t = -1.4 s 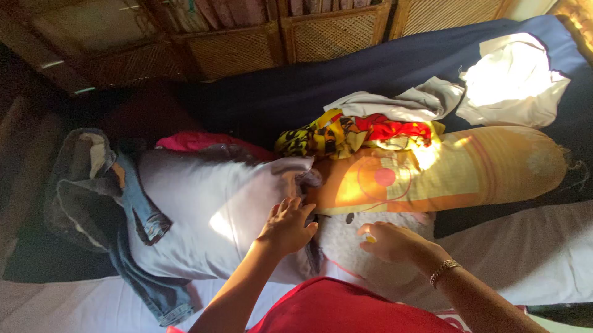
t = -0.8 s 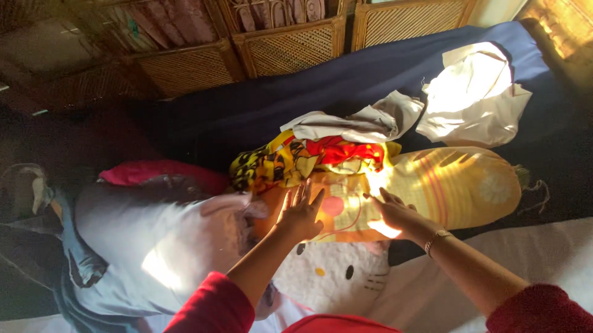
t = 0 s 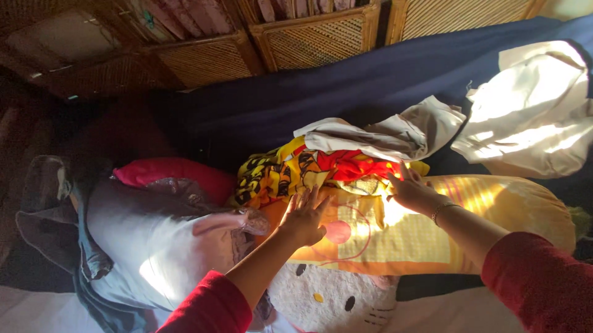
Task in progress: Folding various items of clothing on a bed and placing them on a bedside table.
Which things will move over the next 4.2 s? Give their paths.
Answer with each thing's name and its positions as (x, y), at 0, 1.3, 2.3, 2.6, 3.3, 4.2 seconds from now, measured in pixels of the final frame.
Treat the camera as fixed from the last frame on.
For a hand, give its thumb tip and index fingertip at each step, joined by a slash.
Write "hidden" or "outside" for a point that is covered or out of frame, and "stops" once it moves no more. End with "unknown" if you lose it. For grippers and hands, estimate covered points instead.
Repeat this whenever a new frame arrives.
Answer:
light grey-beige garment: (389, 136) (384, 144) (330, 241) (315, 243) (289, 331) outside
left hand: (324, 230)/(327, 194) (333, 218)/(325, 200) (314, 280)/(323, 261) (293, 283)/(300, 286) (305, 249)/(312, 241) outside
right hand: (386, 201)/(387, 174) (370, 178)/(363, 171) (338, 234)/(341, 233) (397, 223)/(387, 223) (284, 328)/(307, 331) (338, 277)/(324, 263)

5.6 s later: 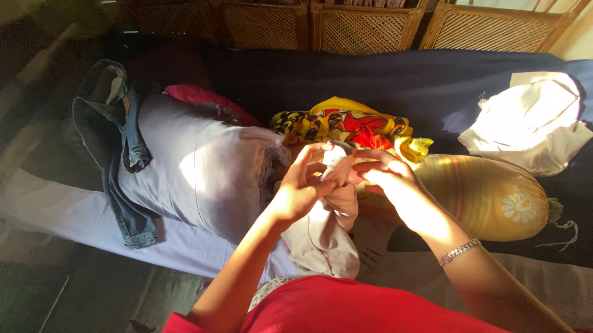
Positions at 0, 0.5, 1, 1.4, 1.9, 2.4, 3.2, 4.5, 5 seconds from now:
light grey-beige garment: (329, 213) (300, 206) (339, 196) (337, 151) (316, 170) (293, 195) (289, 224) (292, 246) (372, 287)
left hand: (329, 188)/(330, 150) (278, 157)/(260, 138) (336, 186)/(344, 154) (284, 143)/(276, 119) (262, 133)/(249, 113) (248, 159)/(240, 138) (253, 240)/(260, 194) (248, 198)/(263, 183) (352, 244)/(354, 239)
right hand: (369, 172)/(359, 157) (342, 223)/(337, 220) (345, 202)/(341, 195) (379, 148)/(379, 153) (351, 160)/(365, 140) (312, 209)/(322, 194) (303, 187)/(309, 175) (334, 224)/(323, 230) (443, 279)/(413, 275)

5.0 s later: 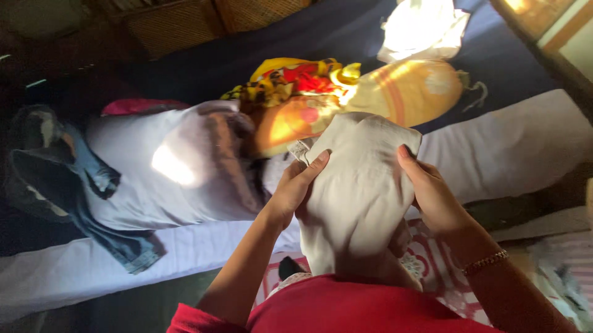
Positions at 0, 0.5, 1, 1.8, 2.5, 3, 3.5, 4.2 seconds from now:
light grey-beige garment: (357, 190) (483, 205) (528, 209) (534, 186) outside outside outside outside
left hand: (325, 155)/(327, 162) (454, 165)/(434, 176) (512, 160)/(488, 168) (526, 134)/(494, 141) outside/(567, 171) outside outside (579, 208)/(560, 195)
right hand: (404, 151)/(383, 164) (547, 168)/(505, 177) outside/(556, 191) outside/(567, 178) outside outside outside outside

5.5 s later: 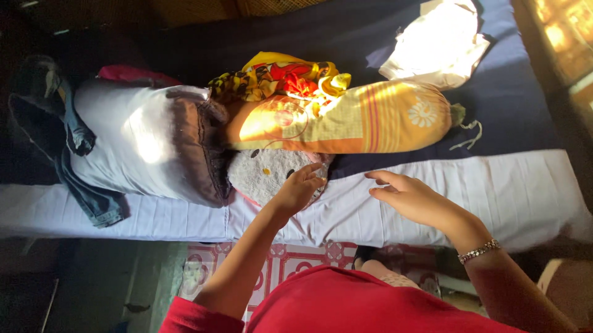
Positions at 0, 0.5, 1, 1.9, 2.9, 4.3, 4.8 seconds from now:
cream-white garment: (437, 46) (437, 46) (437, 46) (437, 46) (437, 46) (424, 36) (422, 46)
left hand: (323, 181)/(321, 165) (347, 141)/(340, 130) (362, 113)/(354, 104) (370, 131)/(365, 114) (358, 145)/(359, 113) (351, 133)/(355, 113) (363, 130)/(362, 103)
right hand: (372, 193)/(368, 178) (391, 141)/(385, 123) (407, 112)/(402, 93) (401, 127)/(400, 116) (393, 117)/(395, 103) (391, 131)/(392, 102) (398, 134)/(396, 111)

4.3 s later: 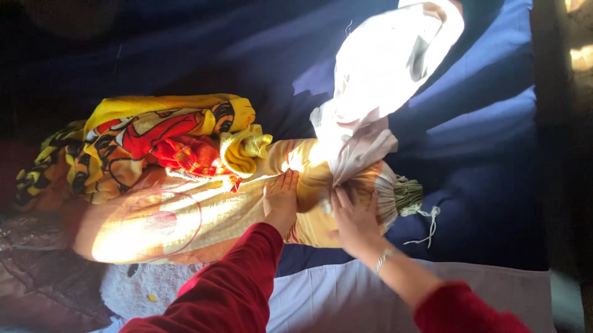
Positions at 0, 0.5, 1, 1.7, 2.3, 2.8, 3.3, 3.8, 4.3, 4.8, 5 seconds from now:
cream-white garment: (380, 83) (380, 87) (373, 110) (258, 245) (172, 282) (173, 255) (147, 304) (173, 327) (193, 305) (191, 324) (200, 301)
left hand: (290, 200)/(295, 170) (295, 218)/(295, 176) (277, 256)/(273, 221) (253, 294)/(222, 229) (176, 256)/(182, 233) (137, 303)/(139, 290) outside (147, 326)/(151, 273) (164, 309)/(172, 274) (162, 326)/(162, 290) (161, 287)/(165, 269)
right hand: (328, 233)/(332, 186) (343, 221)/(343, 180) (334, 216)/(336, 186) outside/(167, 299) outside outside outside outside outside outside outside

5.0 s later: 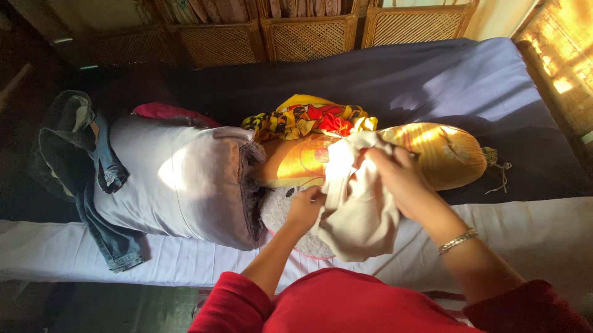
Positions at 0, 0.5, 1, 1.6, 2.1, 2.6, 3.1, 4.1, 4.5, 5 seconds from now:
cream-white garment: (359, 199) (369, 186) (364, 188) (357, 189) (355, 190) (344, 186) (343, 207) (328, 212) (330, 212) (357, 186)
left hand: (322, 196)/(320, 190) (317, 197)/(296, 179) (311, 202)/(280, 181) (335, 219)/(309, 179) (305, 197)/(301, 186) (282, 158)/(289, 157) (316, 172)/(323, 168) (333, 171)/(325, 167) (341, 194)/(346, 171) (348, 214)/(341, 173)
right hand: (374, 151)/(370, 155) (420, 134)/(412, 136) (399, 140)/(389, 145) (372, 140)/(363, 141) (379, 140)/(372, 140) (397, 145)/(392, 151) (355, 173)/(361, 169) (350, 180)/(340, 184) (346, 196)/(345, 164) (372, 165)/(369, 152)

